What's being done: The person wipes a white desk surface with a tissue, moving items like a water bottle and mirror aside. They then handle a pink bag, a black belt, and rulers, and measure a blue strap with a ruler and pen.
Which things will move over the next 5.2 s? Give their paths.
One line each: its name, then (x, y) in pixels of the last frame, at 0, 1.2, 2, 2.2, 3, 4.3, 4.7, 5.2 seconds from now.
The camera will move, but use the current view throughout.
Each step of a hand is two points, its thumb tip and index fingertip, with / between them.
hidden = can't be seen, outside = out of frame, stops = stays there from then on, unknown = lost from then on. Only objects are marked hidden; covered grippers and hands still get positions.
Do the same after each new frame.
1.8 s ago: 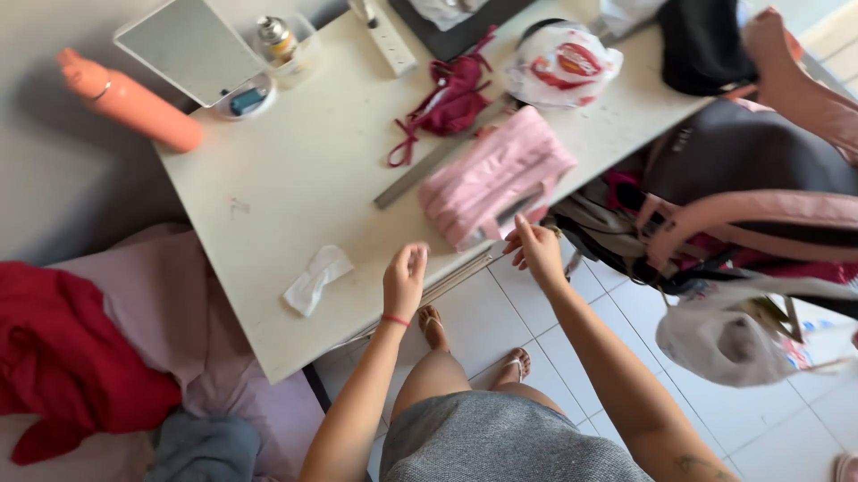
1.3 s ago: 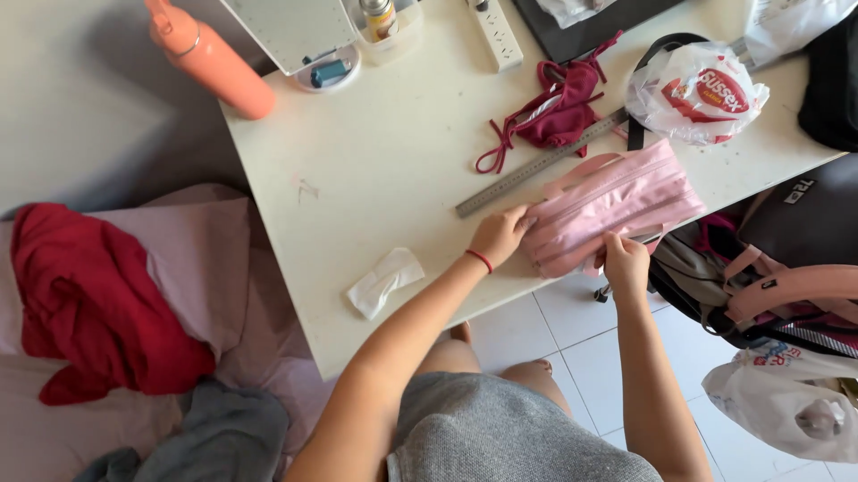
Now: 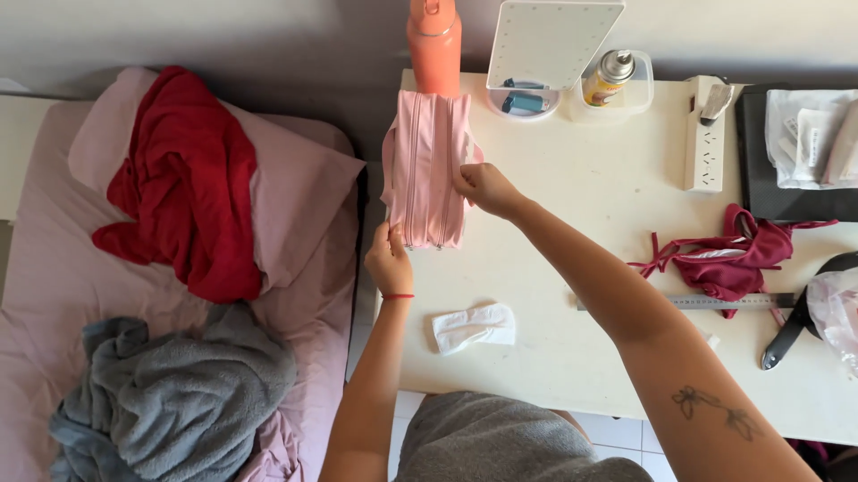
dark red bikini top: (731, 257) (735, 252) (751, 260) (780, 214) (536, 165) (526, 193) stops
white and red Sussex plastic package: (839, 311) (839, 311) (839, 311) (839, 311) (839, 311) (839, 311) outside outside
black belt: (802, 315) (802, 315) (802, 315) (802, 315) (802, 315) (802, 315) (802, 315) outside
left hand: (396, 228)/(393, 226) (593, 286)/(586, 261) (763, 293)/(735, 249) (691, 238)/(749, 258) (567, 162)/(528, 142) (670, 327)/(687, 301) (676, 311)/(683, 296) (727, 334)/(737, 302)
right hand: (454, 180)/(470, 197) (735, 284)/(741, 261) outside (856, 234)/outside (554, 162)/(553, 150) outside outside outside

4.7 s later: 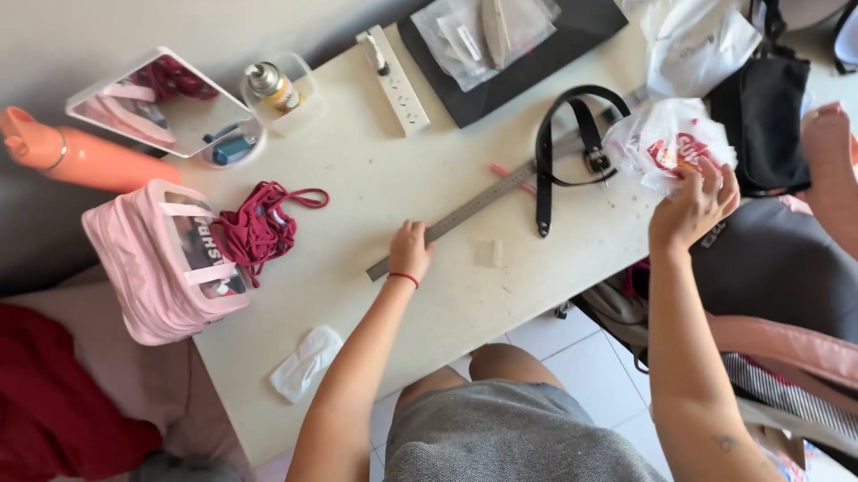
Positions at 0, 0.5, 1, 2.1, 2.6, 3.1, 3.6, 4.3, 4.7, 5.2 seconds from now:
white and red Sussex plastic package: (670, 145) (671, 162) stops
black belt: (576, 138) (582, 132) (580, 137) (599, 154) (570, 141) (531, 207) (572, 221) (561, 172) (582, 166) (598, 198)
left hand: (431, 244)/(428, 229) (446, 249)/(432, 221) (461, 251)/(447, 229) (548, 175)/(535, 184) (589, 169)/(631, 161) (566, 161)/(588, 142) (575, 253)/(542, 280) (572, 115)/(609, 118) (648, 172)/(643, 174) (647, 235)/(608, 228)
right hand: (693, 185)/(682, 174) (594, 163)/(604, 149) (602, 147)/(603, 132) (656, 217)/(647, 204) (559, 187)/(591, 117) (526, 253)/(533, 236) (594, 221)/(584, 213) (576, 224)/(577, 231) (604, 231)/(616, 197) (647, 204)/(651, 186)

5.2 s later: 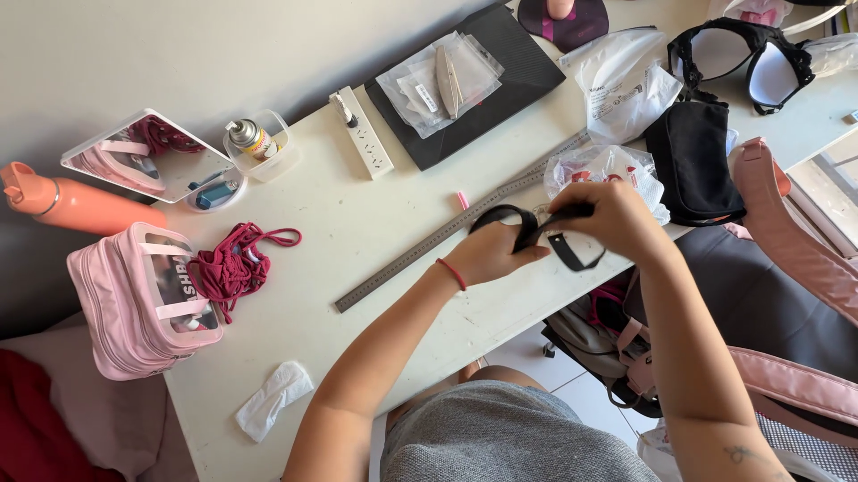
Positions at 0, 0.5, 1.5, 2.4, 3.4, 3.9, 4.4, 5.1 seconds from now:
black belt: (523, 225) (508, 182) (493, 311) (391, 291) (264, 249) (267, 204) (270, 213) (270, 213)
left hand: (549, 252)/(522, 249) (464, 149)/(492, 195) (499, 334)/(476, 373) (428, 322)/(428, 309) (236, 269)/(228, 269) (246, 218)/(234, 213) (248, 251)/(225, 239) (386, 284)/(373, 253)
right hand: (551, 226)/(553, 210) (543, 206)/(524, 204) (526, 280)/(511, 258) (413, 266)/(402, 289) (265, 235)/(268, 239) (267, 195)/(275, 192) (284, 211)/(292, 198) (494, 213)/(496, 215)

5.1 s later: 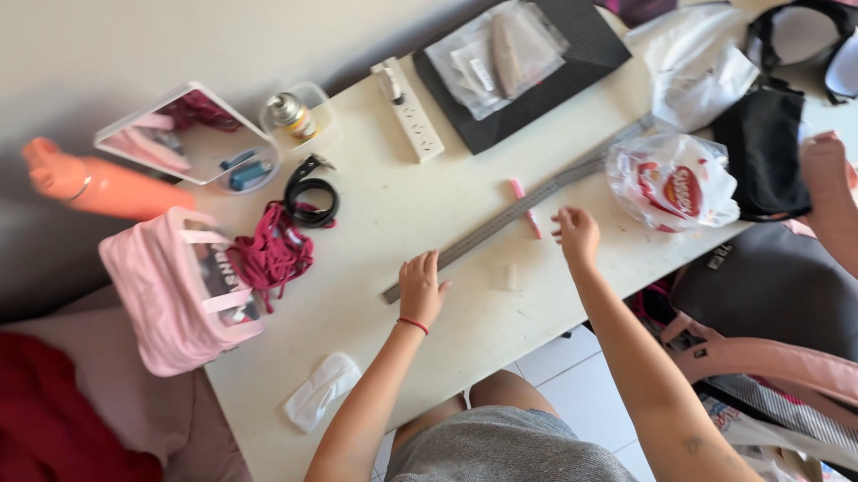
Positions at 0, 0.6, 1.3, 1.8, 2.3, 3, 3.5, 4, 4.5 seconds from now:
shorter steel ruler: (587, 169) (587, 169) (604, 163) (579, 211) (494, 237) (371, 282) (372, 255) (372, 241) (371, 241)
small clear plastic wrapper: (504, 277) (504, 277) (504, 277) (504, 277) (504, 277) (504, 277) (504, 277) (532, 303) (563, 331)
left hand: (448, 284)/(436, 252) (492, 280)/(475, 255) (494, 294)/(474, 271) (485, 289)/(481, 279) (508, 319)/(488, 290) (377, 331)/(368, 325) (364, 282)/(355, 267) (355, 275)/(350, 254) (373, 281)/(374, 256)
right hand: (563, 210)/(562, 211) (582, 169)/(580, 179) (596, 160)/(595, 170) (563, 230)/(562, 241) (476, 347)/(479, 355) (532, 221)/(554, 216) (506, 279)/(516, 257) (517, 292)/(521, 283) (571, 347)/(578, 337)

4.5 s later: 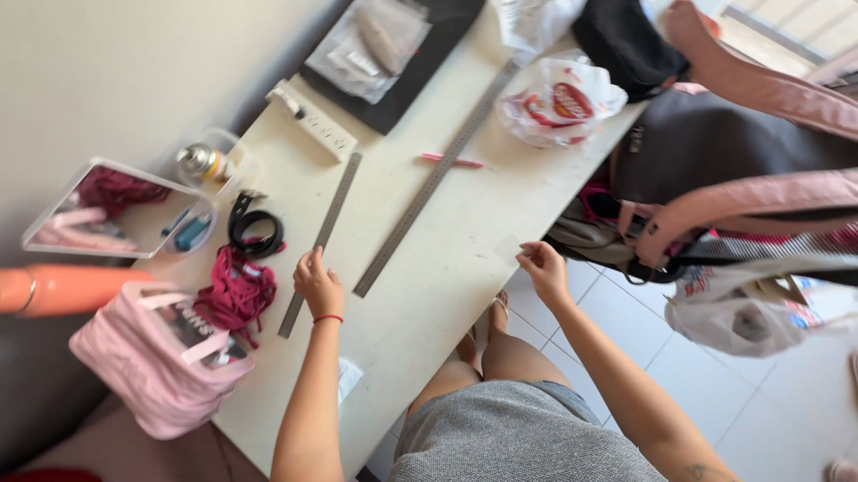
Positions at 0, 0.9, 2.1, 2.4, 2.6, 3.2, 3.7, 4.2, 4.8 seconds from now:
white and red Sussex plastic package: (562, 100) (562, 100) (551, 97) (521, 77) (459, 36) (366, 16) (319, 85) hidden hidden
small clear plastic wrapper: (509, 249) (800, 309) hidden hidden hidden hidden hidden hidden hidden
white tissue: (347, 379) (347, 379) (347, 379) (347, 379) (347, 379) (347, 379) (347, 379) (343, 423) (393, 272)
left hand: (329, 274)/(319, 250) (702, 307)/(722, 283) (444, 285)/(433, 264) (413, 280)/(398, 262) (400, 274)/(384, 256) (395, 301)/(377, 294) (395, 392)/(411, 398) outside (395, 406)/(414, 393)
right hand: (518, 258)/(521, 247) (815, 315)/(822, 313) (576, 108)/(583, 109) (549, 94)/(556, 90) (499, 57)/(504, 54) (419, 44)/(421, 39) (330, 395)/(295, 388) (334, 432)/(319, 457) (379, 283)/(363, 279)

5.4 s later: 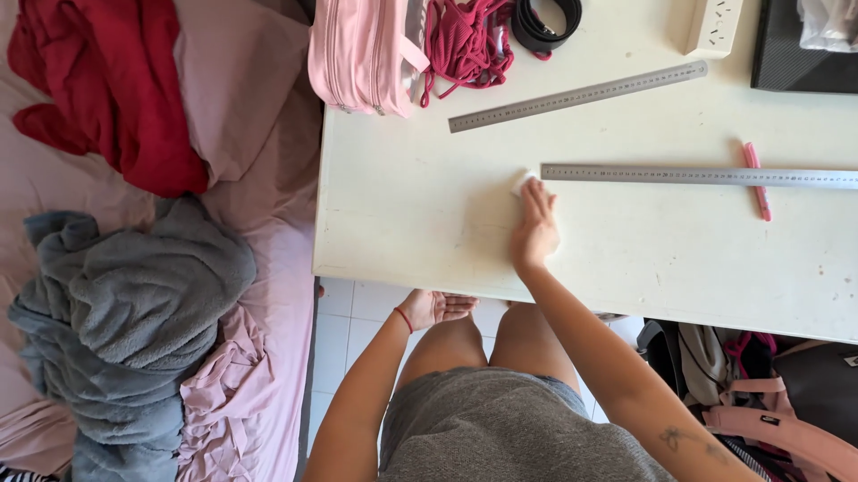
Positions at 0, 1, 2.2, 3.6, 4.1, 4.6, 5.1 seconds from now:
white tissue: (532, 198) (439, 287) (408, 234) (651, 405) outside outside outside
left hand: (444, 279)/(471, 298) (437, 271)/(455, 283) (377, 285)/(402, 287) (644, 391)/(659, 426) outside outside outside
right hand: (533, 207)/(524, 187) (437, 289)/(429, 282) (415, 248)/(390, 237) (690, 424)/(706, 400) outside outside outside

